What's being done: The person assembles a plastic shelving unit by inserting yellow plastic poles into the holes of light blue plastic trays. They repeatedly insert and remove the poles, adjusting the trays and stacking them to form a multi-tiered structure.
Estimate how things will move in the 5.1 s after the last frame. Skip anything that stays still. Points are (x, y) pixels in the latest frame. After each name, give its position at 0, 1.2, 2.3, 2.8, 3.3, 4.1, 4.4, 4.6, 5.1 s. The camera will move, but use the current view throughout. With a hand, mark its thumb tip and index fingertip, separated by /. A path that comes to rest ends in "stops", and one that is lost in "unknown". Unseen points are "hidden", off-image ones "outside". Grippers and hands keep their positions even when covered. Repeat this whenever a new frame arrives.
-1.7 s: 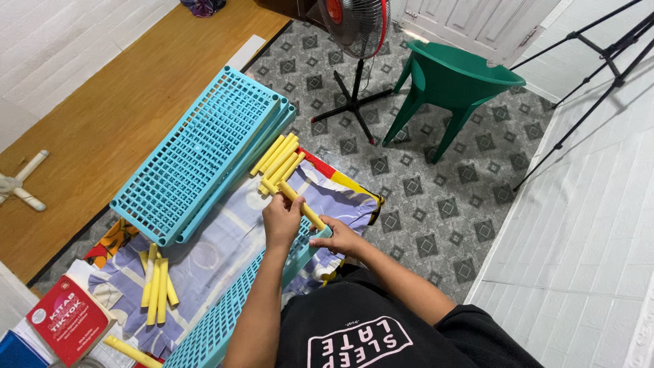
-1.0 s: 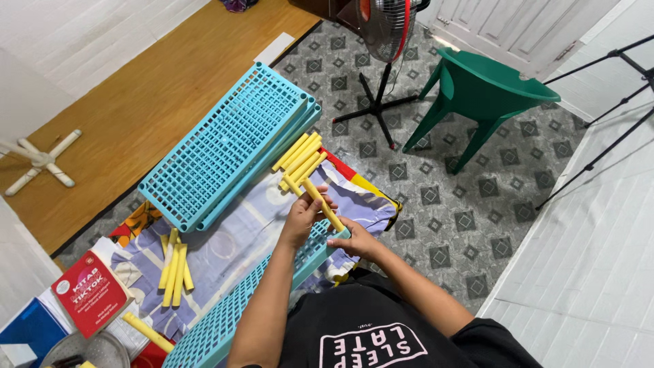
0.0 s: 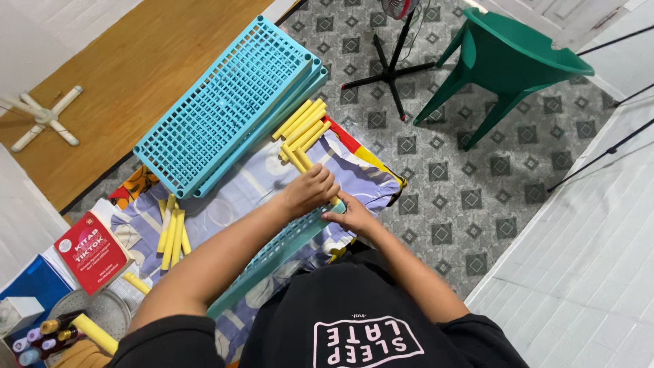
light blue plastic lattice tray: (268, 261) (274, 246) (280, 247) (259, 266) (272, 250) (272, 251) (259, 267) (298, 256) (305, 244)
yellow plastic pole: (317, 176) (312, 174) (311, 178) (312, 179) (306, 176) (312, 175) (305, 180) (304, 193) (305, 195)
yellow plastic pole: (96, 334) (89, 320) hidden hidden hidden hidden hidden hidden hidden
left hand: (330, 191)/(329, 186) (326, 195)/(323, 193) (318, 205)/(323, 196) (325, 203)/(335, 190) (316, 199)/(317, 188) (325, 193)/(320, 187) (323, 197)/(320, 190) (325, 217)/(329, 203) (318, 217)/(320, 208)
right hand: (324, 217)/(325, 198) (324, 217)/(325, 196) (322, 217)/(322, 200) (325, 222)/(324, 198) (323, 218)/(325, 198) (325, 216)/(325, 191) (323, 225)/(324, 197) (325, 237)/(325, 215) (330, 235)/(327, 212)

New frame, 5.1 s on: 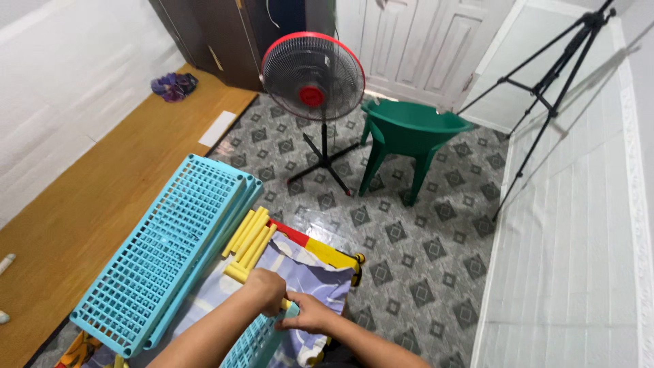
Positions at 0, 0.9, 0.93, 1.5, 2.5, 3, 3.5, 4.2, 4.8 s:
light blue plastic lattice tray: (255, 344) (274, 325) (274, 326) (257, 348) outside outside (236, 364) outside outside
yellow plastic pole: (259, 287) (247, 269) (239, 269) (241, 283) (239, 254) stops
yellow plastic pole: hidden hidden hidden (261, 257) (268, 259) (255, 252) (250, 255) (179, 344) (179, 344)
left hand: (268, 310)/(269, 299) (259, 290)/(258, 287) (253, 289)/(254, 285) (252, 283)/(254, 281) (243, 343)/(238, 347) (229, 333)/(230, 352) (224, 329)/(215, 330) outside outside
right hand: (278, 328)/(273, 302) (291, 321)/(293, 307) (293, 322)/(294, 307) (303, 317)/(303, 299) (327, 326)/(319, 288) (336, 322)/(322, 278) (326, 306)/(318, 275) outside outside

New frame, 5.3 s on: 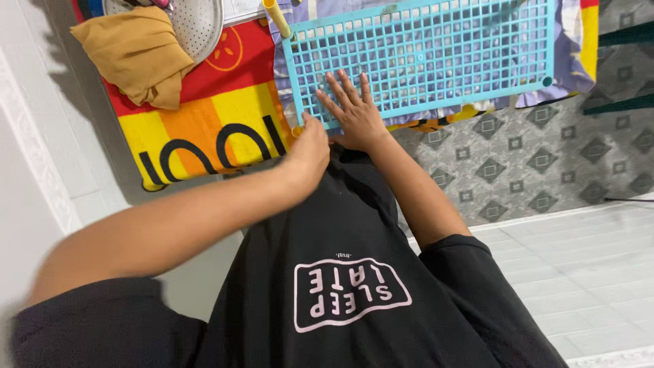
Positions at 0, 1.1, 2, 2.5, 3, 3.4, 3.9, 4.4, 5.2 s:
light blue plastic lattice tray: (419, 58) (414, 60) (416, 58) (419, 61) (422, 69) (398, 75) (398, 75) (404, 66) (411, 95)
yellow plastic pole: (299, 131) (277, 132) (275, 133) (276, 135) (304, 141) (335, 127) outside stops
yellow plastic pole: (277, 17) (277, 17) (277, 17) (277, 17) (277, 17) (277, 17) (277, 17) (277, 17) (266, 56)
left hand: (313, 153)/(311, 136) (301, 135)/(296, 126) (297, 145)/(292, 130) (304, 135)/(297, 128) (326, 133)/(318, 130) (345, 139)/(330, 124) (268, 194)/(275, 166) (266, 132)/(261, 111) (265, 61)/(266, 23)
right hand: (325, 139)/(318, 90) (332, 104)/(345, 65) (333, 105)/(345, 68) (336, 106)/(347, 69) (339, 113)/(348, 78) (329, 160)/(329, 137) (379, 47)/(404, 22) (363, 83)/(379, 51) (325, 95)/(331, 50)

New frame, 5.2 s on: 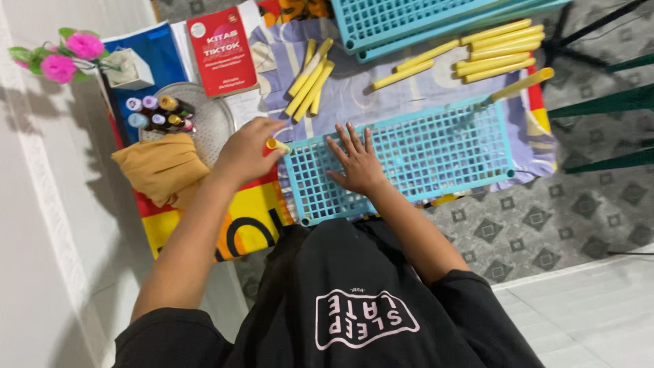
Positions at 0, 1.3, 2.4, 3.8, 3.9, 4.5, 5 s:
light blue plastic lattice tray: (399, 162) (408, 156) (410, 159) (417, 158) (417, 159) (417, 160) (425, 152)
yellow plastic pole: (277, 145) (268, 147) (280, 146) (292, 145) (292, 143) (321, 145) (360, 183)
left hand: (281, 154)/(280, 128) (295, 161)/(292, 154) (299, 162)/(294, 153) (298, 162)/(292, 153) (300, 160)/(294, 154) (299, 149)/(294, 149) (328, 182)/(328, 178)
right hand: (328, 171)/(329, 137) (332, 167)/(341, 133) (335, 167)/(343, 134) (340, 166)/(348, 133) (340, 167)/(348, 134) (341, 169)/(348, 137) (342, 173)/(344, 148)

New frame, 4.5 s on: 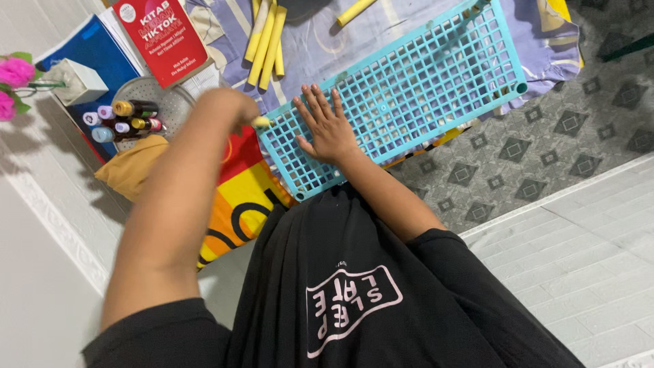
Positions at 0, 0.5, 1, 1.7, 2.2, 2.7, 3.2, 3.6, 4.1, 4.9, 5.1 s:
light blue plastic lattice tray: (384, 106) (389, 97) (358, 103) (351, 102) (347, 106) (345, 103) (353, 103) (353, 103) (357, 106) (346, 103) (347, 96)
yellow plastic pole: (250, 121) (290, 166) (307, 144) outside outside outside outside outside outside stops
left hand: (248, 125)/(244, 125) (285, 156)/(287, 149) (313, 171)/(307, 156) (325, 161)/(315, 148) (334, 148)/(309, 127) (339, 146)/(311, 120) (386, 40)/(380, 38) outside (456, 63)/(438, 29) outside outside
right hand: (299, 137)/(298, 98) (298, 142)/(295, 113) (325, 146)/(324, 143) (375, 135)/(360, 109) (378, 140)/(360, 114) (380, 136)/(364, 110) (442, 121)/(432, 99) (586, 83)/(593, 55) (553, 2)/outside (487, 64)/(478, 37) (482, 63)/(477, 30)

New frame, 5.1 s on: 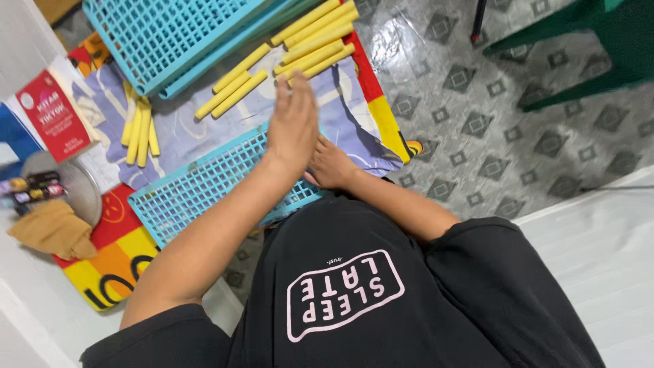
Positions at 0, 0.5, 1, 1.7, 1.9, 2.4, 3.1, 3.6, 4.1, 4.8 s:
light blue plastic lattice tray: (220, 189) (217, 185) (283, 181) (279, 180) (271, 183) (234, 186) (248, 191) (251, 182) (250, 186) (250, 187)
yellow plastic pole: (286, 105) (285, 105) (285, 104) (278, 106) (286, 103) (295, 104) (254, 113) (321, 83) (325, 82) (313, 85)
left hand: (310, 119)/(307, 95) (296, 121)/(286, 103) (297, 116)/(292, 114) (297, 125)/(287, 120) (297, 126)/(286, 110) (315, 131)/(317, 116) (238, 187)/(207, 174) (227, 185)/(195, 176) (229, 186)/(200, 177) (229, 187)/(201, 178)
right hand: (302, 175)/(294, 149) (301, 176)/(292, 148) (304, 189)/(296, 161) (304, 195)/(300, 167) (303, 189)/(301, 160) (304, 182)/(308, 157) (287, 121)/(277, 101) (318, 95)/(317, 78) (322, 95)/(331, 87) (316, 97)/(322, 89)

